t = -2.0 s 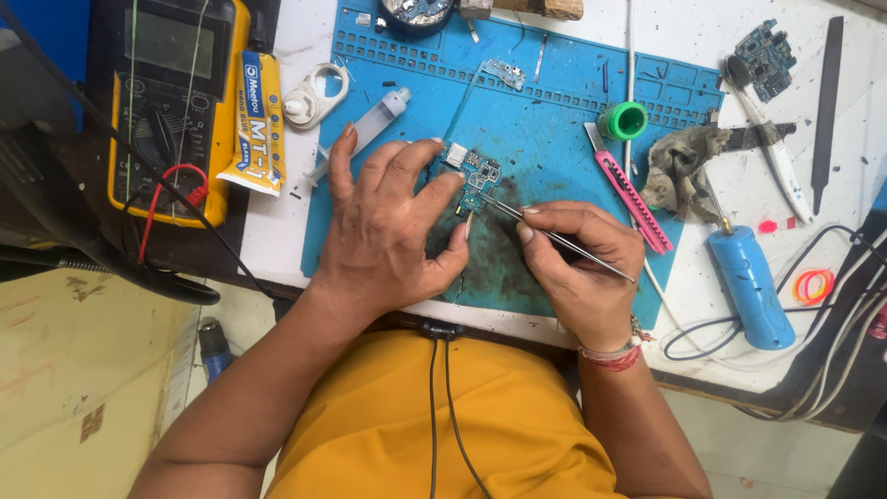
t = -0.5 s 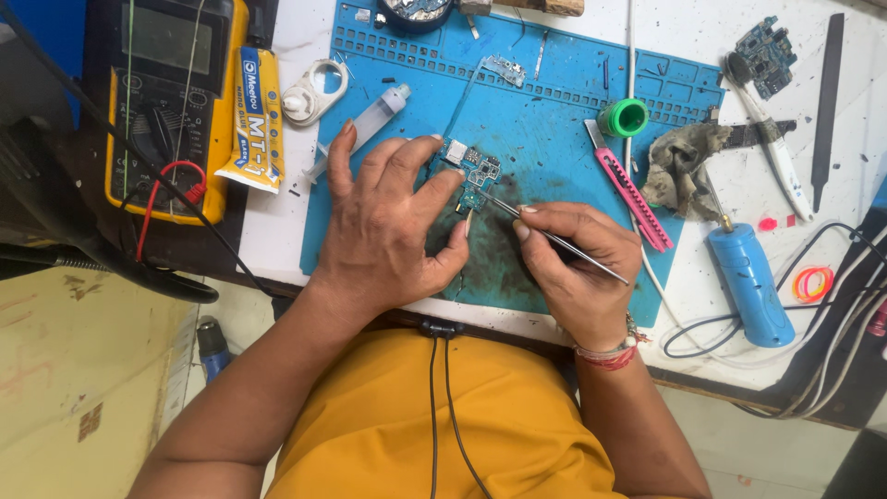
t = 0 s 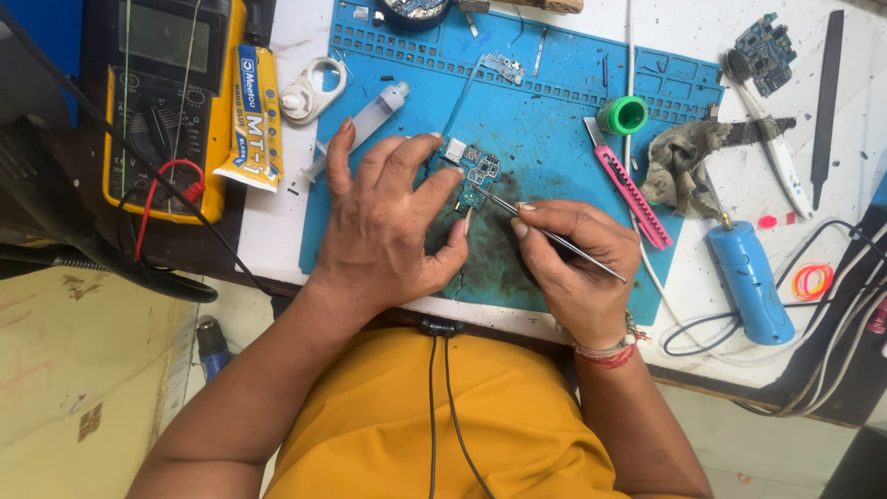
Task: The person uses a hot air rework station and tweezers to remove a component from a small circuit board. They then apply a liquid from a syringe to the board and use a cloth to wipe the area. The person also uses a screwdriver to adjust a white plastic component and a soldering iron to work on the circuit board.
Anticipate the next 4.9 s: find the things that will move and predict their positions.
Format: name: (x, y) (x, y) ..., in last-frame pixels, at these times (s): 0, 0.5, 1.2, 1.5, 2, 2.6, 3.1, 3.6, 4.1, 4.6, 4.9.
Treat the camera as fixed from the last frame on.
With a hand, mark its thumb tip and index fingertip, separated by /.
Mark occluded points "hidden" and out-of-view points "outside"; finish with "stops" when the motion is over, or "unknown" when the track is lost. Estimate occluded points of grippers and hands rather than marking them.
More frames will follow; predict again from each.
metal tweezers: (550, 234) (549, 234) (548, 237) (551, 238) (563, 239) (558, 247) (559, 250) (559, 250) (557, 251) (557, 250) (565, 251)
right hand: (524, 229)/(525, 211) (523, 230)/(523, 212) (522, 230)/(523, 212) (523, 231)/(524, 214) (534, 228)/(537, 215) (533, 236)/(535, 223) (532, 240)/(534, 227) (533, 240)/(534, 227) (531, 241)/(532, 227) (530, 239)/(533, 227) (537, 239)/(544, 225)

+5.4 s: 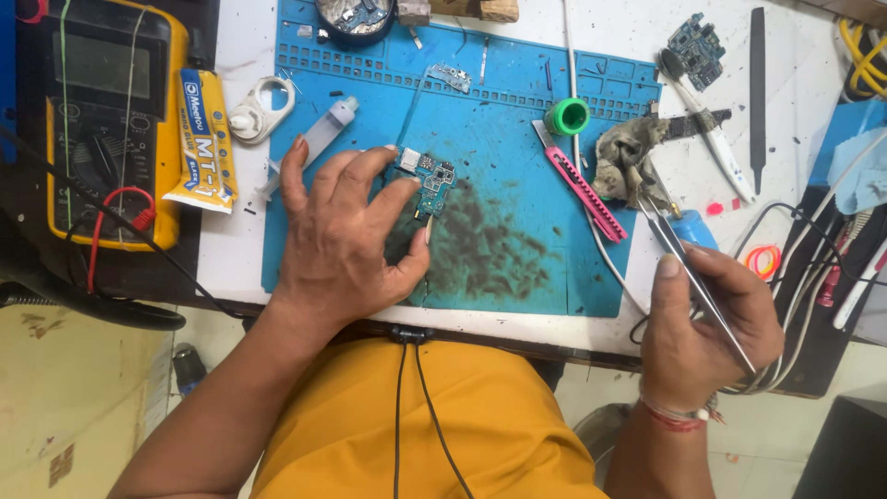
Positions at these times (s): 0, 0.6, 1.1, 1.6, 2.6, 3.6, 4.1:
metal tweezers: (697, 286) (697, 301) (608, 323) (523, 346) (499, 327) (538, 255) (522, 249)
dirty grey cloth: (628, 162) (589, 198) (506, 314) (467, 303) (479, 291) (478, 231) (465, 226)
left hand: (424, 233)/(409, 187) (472, 294)/(461, 232) (482, 314)/(499, 285) (468, 290)/(484, 271) (459, 285)/(479, 263) (424, 247)/(421, 221) (430, 236)/(427, 206)
right hand: (674, 258)/(703, 255) (672, 283)/(697, 280) (590, 328)/(600, 315) (510, 332)/(516, 335) (489, 336)/(485, 342) (490, 237)/(487, 220) (476, 233)/(473, 215)

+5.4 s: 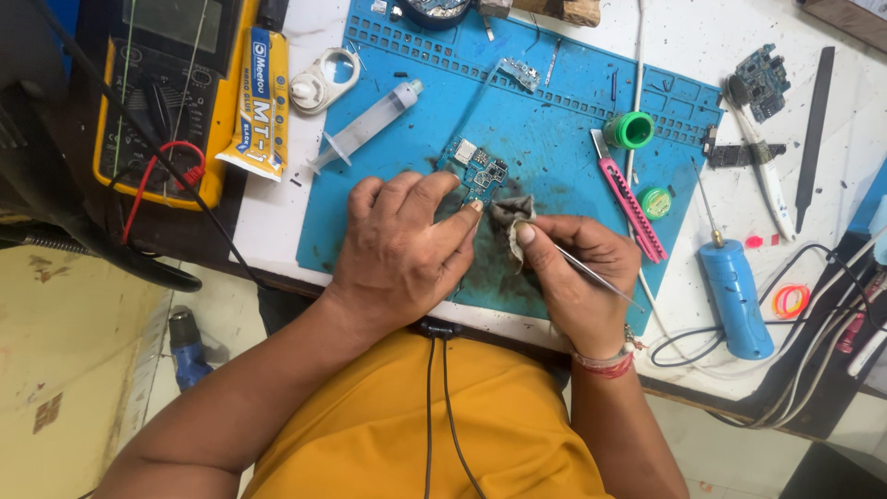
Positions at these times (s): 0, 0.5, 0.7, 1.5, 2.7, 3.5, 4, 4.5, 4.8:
metal tweezers: (568, 256) (567, 259) (565, 258) (576, 266) (563, 271) (559, 274) (648, 366) (726, 259) (694, 255)
dirty grey cloth: (514, 225) (508, 223) (506, 224) (518, 226) (504, 231) (503, 232) (626, 280) (757, 207) (726, 209)
left hand: (471, 237)/(475, 207) (471, 237)/(473, 208) (471, 237)/(474, 209) (472, 236)/(474, 207) (472, 234)/(470, 208) (469, 236)/(469, 210) (406, 207)/(400, 157) (346, 92)/(313, 42) (343, 82)/(309, 38)
right hand: (526, 232)/(528, 223) (517, 231)/(519, 222) (517, 231)/(519, 221) (530, 230)/(532, 227) (514, 236)/(517, 233) (511, 238)/(514, 235) (621, 288)/(635, 284) (659, 256)/(767, 222) (641, 282)/(754, 240)

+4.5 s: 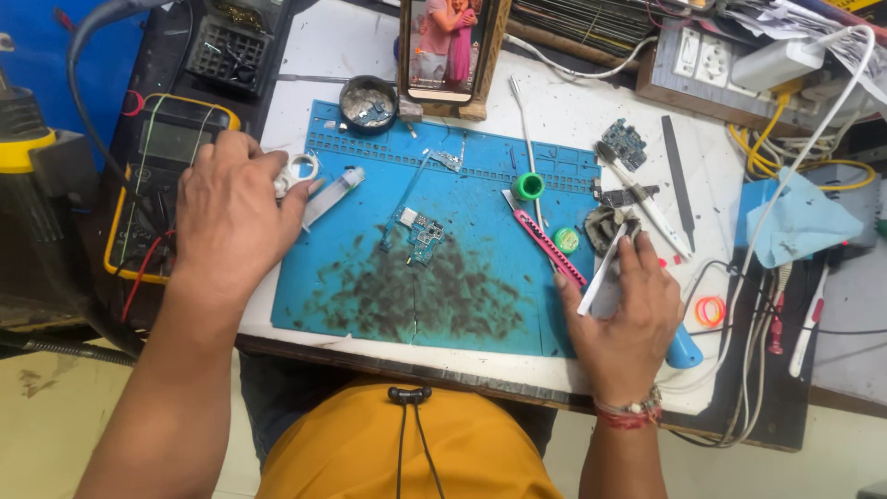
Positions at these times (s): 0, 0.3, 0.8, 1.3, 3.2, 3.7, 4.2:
metal tweezers: (601, 269) (576, 268) stops
dirty grey cloth: (608, 227) (590, 233) stops
white plastic magnifier: (294, 173) (291, 173) (414, 289) (412, 279) (384, 268) (378, 268) (410, 282)
green soldering iron: hidden hidden hidden hidden hidden (528, 370) (540, 307)
left hand: (309, 187)/(284, 158) (307, 181)/(281, 156) (416, 302)/(405, 262) (412, 294)/(404, 250) (393, 281)/(375, 243) (392, 282)/(371, 242) (411, 293)/(405, 256)
right hand: (563, 279)/(626, 239) (552, 299)/(618, 252) (439, 294)/(434, 274) (436, 277)/(439, 259) (774, 315)/(767, 302) (510, 360)/(505, 345) (513, 293)/(519, 278)

